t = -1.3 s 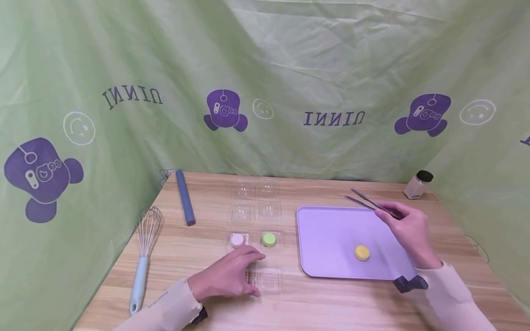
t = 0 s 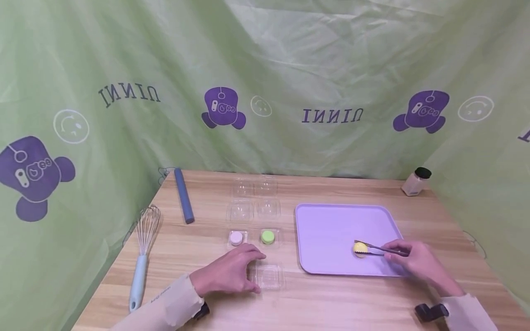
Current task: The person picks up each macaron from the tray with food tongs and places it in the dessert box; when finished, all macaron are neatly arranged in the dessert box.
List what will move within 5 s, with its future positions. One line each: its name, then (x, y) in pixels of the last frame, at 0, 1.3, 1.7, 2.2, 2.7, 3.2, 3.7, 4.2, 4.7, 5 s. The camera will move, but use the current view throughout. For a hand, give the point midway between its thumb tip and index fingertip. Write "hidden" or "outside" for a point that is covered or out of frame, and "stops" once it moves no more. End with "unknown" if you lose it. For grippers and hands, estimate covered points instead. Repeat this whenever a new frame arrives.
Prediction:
metal food tongs: (381, 250) (380, 247) (383, 242) (393, 223) (389, 199) (362, 189) (325, 203) (302, 223) (291, 251) (289, 258)
yellow macaron: (360, 249) (360, 245) (363, 239) (373, 214) (368, 189) (340, 183) (301, 200) (281, 225) (270, 258) (272, 266)
right hand: (385, 255) (383, 253) (386, 247) (398, 226) (394, 202) (365, 192) (328, 206) (306, 226) (294, 252) (293, 261)

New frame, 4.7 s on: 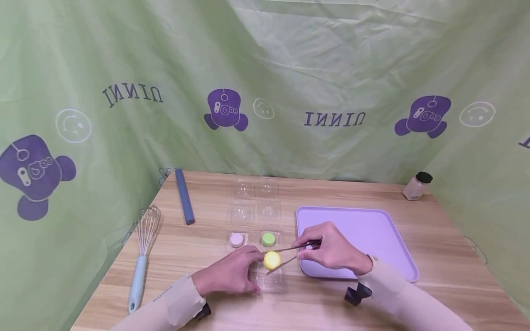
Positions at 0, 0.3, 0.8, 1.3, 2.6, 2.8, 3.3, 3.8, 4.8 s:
metal food tongs: (292, 254) (290, 260) (288, 265) (284, 268) (310, 225) (322, 216) (361, 196) (402, 194) (430, 229)
yellow macaron: (272, 260) (273, 269) (273, 273) stops
right hand: (295, 255) (294, 263) (293, 268) (289, 270) (313, 229) (325, 218) (367, 197) (408, 195) (437, 228)

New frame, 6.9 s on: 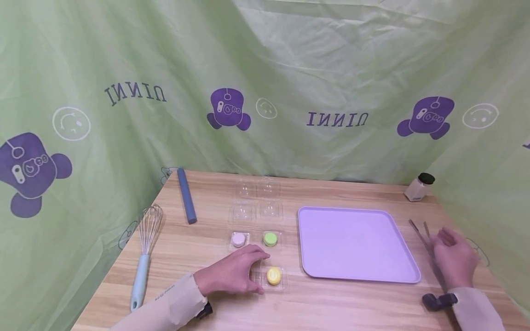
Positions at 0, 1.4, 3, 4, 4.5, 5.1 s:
clear plastic dome lid: (246, 189) (246, 189) (245, 189) (245, 187) (245, 174) (251, 181)
left hand: (266, 276) (216, 163) (237, 186) (237, 186) (238, 174) (238, 171)
right hand: (442, 232) (336, 140) (252, 185) (252, 184) (250, 169) (259, 172)

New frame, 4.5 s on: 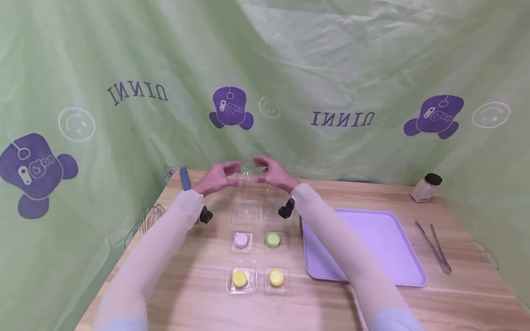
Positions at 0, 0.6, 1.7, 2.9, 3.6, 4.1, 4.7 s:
clear plastic dome lid: (248, 175) (253, 183) (250, 190) (243, 225) (241, 237) stops
left hand: (241, 174) (241, 171) (246, 187) (238, 227) (236, 239) stops
right hand: (253, 169) (262, 173) (257, 196) (249, 228) (245, 240) stops

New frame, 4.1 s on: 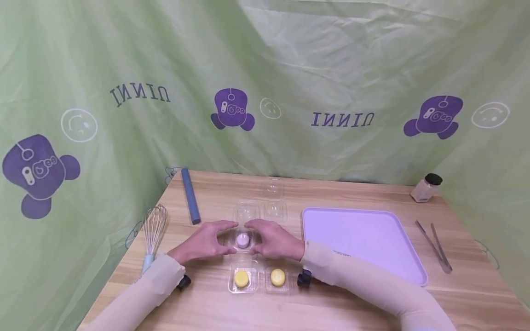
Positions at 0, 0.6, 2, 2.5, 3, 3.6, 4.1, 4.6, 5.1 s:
left hand: (236, 239) (238, 240) (237, 239) (231, 188) (251, 175) (263, 187) (265, 186) (266, 174) (259, 173)
right hand: (246, 241) (248, 240) (247, 239) (261, 190) (289, 173) (282, 186) (279, 188) (282, 176) (280, 184)

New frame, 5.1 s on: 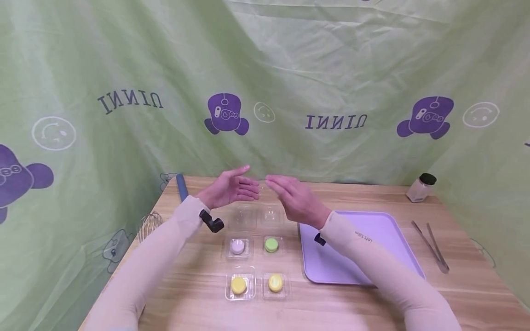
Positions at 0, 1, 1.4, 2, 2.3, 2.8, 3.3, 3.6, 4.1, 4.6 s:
clear plastic dome lid: (263, 188) (257, 191) (260, 189) (272, 218) (273, 227) (272, 240) (272, 241) stops
left hand: (254, 177) (255, 189) (256, 193) (268, 218) (270, 230) (270, 241) (270, 243) (271, 245) (271, 245) (263, 225)
right hand: (275, 187) (268, 196) (284, 183) (279, 217) (280, 229) (280, 241) (279, 243) (279, 244) (279, 245) (285, 224)

